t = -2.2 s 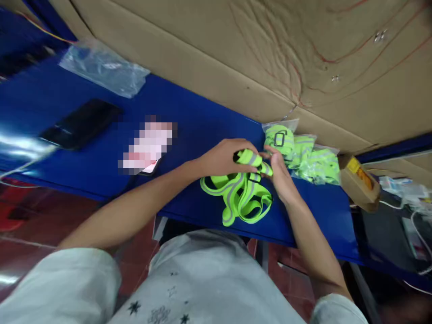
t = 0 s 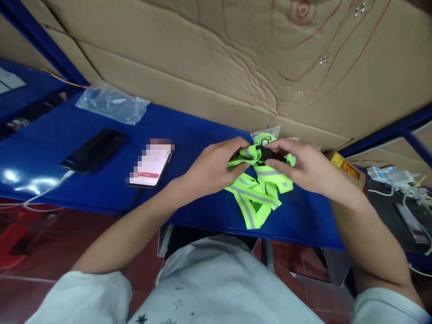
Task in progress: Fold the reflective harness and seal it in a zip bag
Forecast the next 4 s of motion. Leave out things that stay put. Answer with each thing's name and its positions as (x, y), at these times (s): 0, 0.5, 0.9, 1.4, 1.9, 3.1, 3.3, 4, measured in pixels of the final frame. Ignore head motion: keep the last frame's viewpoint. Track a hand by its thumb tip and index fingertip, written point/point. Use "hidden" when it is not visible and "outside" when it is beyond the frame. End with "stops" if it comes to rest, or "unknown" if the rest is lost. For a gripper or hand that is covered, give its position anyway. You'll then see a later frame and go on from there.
neon green reflective harness: (260, 184) (319, 127) (318, 124) (283, 143) (275, 154) (270, 139) (281, 144) (298, 160)
left hand: (248, 166)/(249, 151) (230, 134)/(223, 132) (223, 135)/(209, 130) (270, 171)/(268, 164) (283, 184)/(271, 186) (275, 167)/(256, 163) (290, 196)/(282, 198) (228, 162)/(219, 154)

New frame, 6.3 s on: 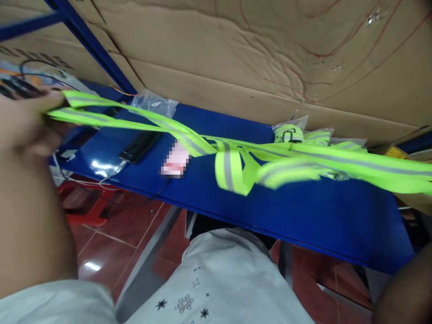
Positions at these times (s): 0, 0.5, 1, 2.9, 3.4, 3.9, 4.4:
neon green reflective harness: hidden hidden (257, 185) (271, 190) (251, 185) (264, 184) (254, 181)

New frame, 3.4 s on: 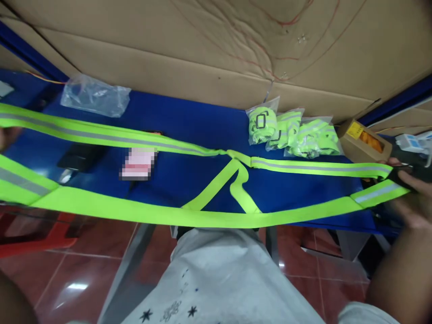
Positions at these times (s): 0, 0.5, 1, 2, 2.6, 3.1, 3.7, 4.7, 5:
neon green reflective harness: (233, 176) (237, 173) (228, 172) (221, 172) (231, 172) (231, 171) (227, 177) (230, 175) (221, 148)
right hand: (388, 172)/(388, 166) (322, 177)/(331, 143) (269, 178)/(252, 153) (269, 170)/(246, 145) (262, 158)/(257, 126) (247, 159)/(242, 144) (247, 164)/(244, 163) (241, 182)/(234, 163) (236, 119)/(239, 95)

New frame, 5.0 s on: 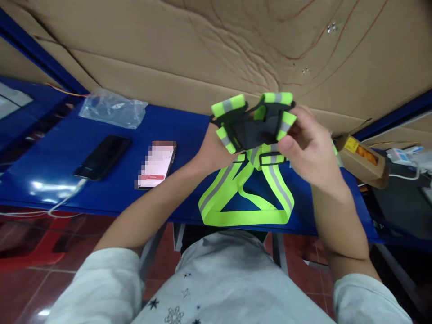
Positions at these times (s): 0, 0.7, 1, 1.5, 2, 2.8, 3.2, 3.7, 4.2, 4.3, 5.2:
neon green reflective harness: (250, 162) (258, 171) (248, 175) (242, 175) (244, 174) (243, 158) (242, 159) (244, 156) (232, 164) (232, 162) (255, 132)
right hand: (270, 141)/(264, 119) (266, 138)/(260, 118) (262, 143)/(249, 136) (250, 142)/(245, 124) (252, 144)/(241, 131) (260, 128)/(240, 117) (250, 136)/(247, 117) (250, 138)/(256, 111) (256, 141)/(231, 123) (254, 153)/(234, 127) (252, 123)/(264, 103)

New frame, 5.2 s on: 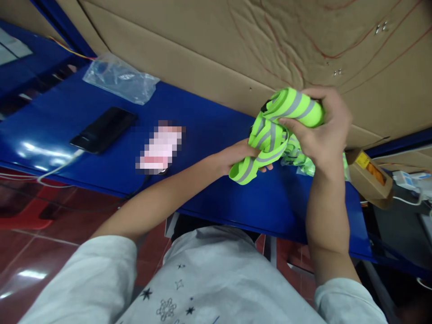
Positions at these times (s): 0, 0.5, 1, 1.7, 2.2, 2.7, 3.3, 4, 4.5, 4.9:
neon green reflective harness: (275, 131) (278, 128) (273, 127) (268, 140) (266, 147) (253, 145) (256, 148) (254, 132) (255, 126) (280, 158)
left hand: (276, 156)/(275, 155) (282, 158)/(282, 158) (269, 154)/(272, 129) (277, 162)/(282, 150) (276, 165)/(275, 159) (266, 117)/(268, 123) (254, 154)/(262, 131) (259, 117)/(263, 121) (260, 138)/(265, 114) (280, 179)/(294, 134)
right hand: (275, 120)/(292, 100) (295, 117)/(299, 92) (283, 122)/(288, 96) (264, 129)/(273, 113) (269, 136)/(277, 117) (267, 133)/(250, 111) (255, 140)/(256, 118) (256, 130)/(244, 114) (273, 124)/(274, 97) (275, 167)/(275, 149)

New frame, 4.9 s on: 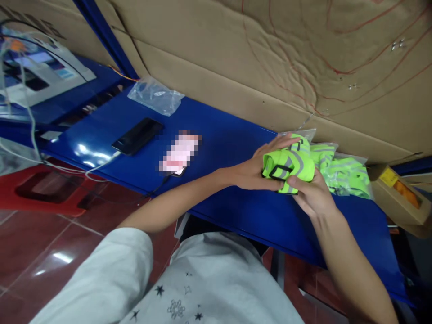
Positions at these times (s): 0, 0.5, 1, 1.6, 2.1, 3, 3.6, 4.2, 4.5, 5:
neon green reflective harness: (289, 168) (290, 176) (287, 179) (300, 175) (292, 177) (281, 182) (274, 182) (261, 173) (245, 176) (252, 191)
clear plastic zip bag: (156, 95) (156, 95) (193, 128) (243, 170) (247, 167) (243, 170) (241, 171) (243, 173) (242, 177) (248, 192)
right hand: (284, 177)/(285, 159) (293, 178)/(293, 169) (289, 179)/(287, 170) (297, 173)/(300, 166) (294, 175)/(292, 167) (282, 180)/(283, 171) (271, 180)/(275, 171) (267, 185)/(269, 174) (264, 204)/(259, 186) (275, 189)/(271, 190)

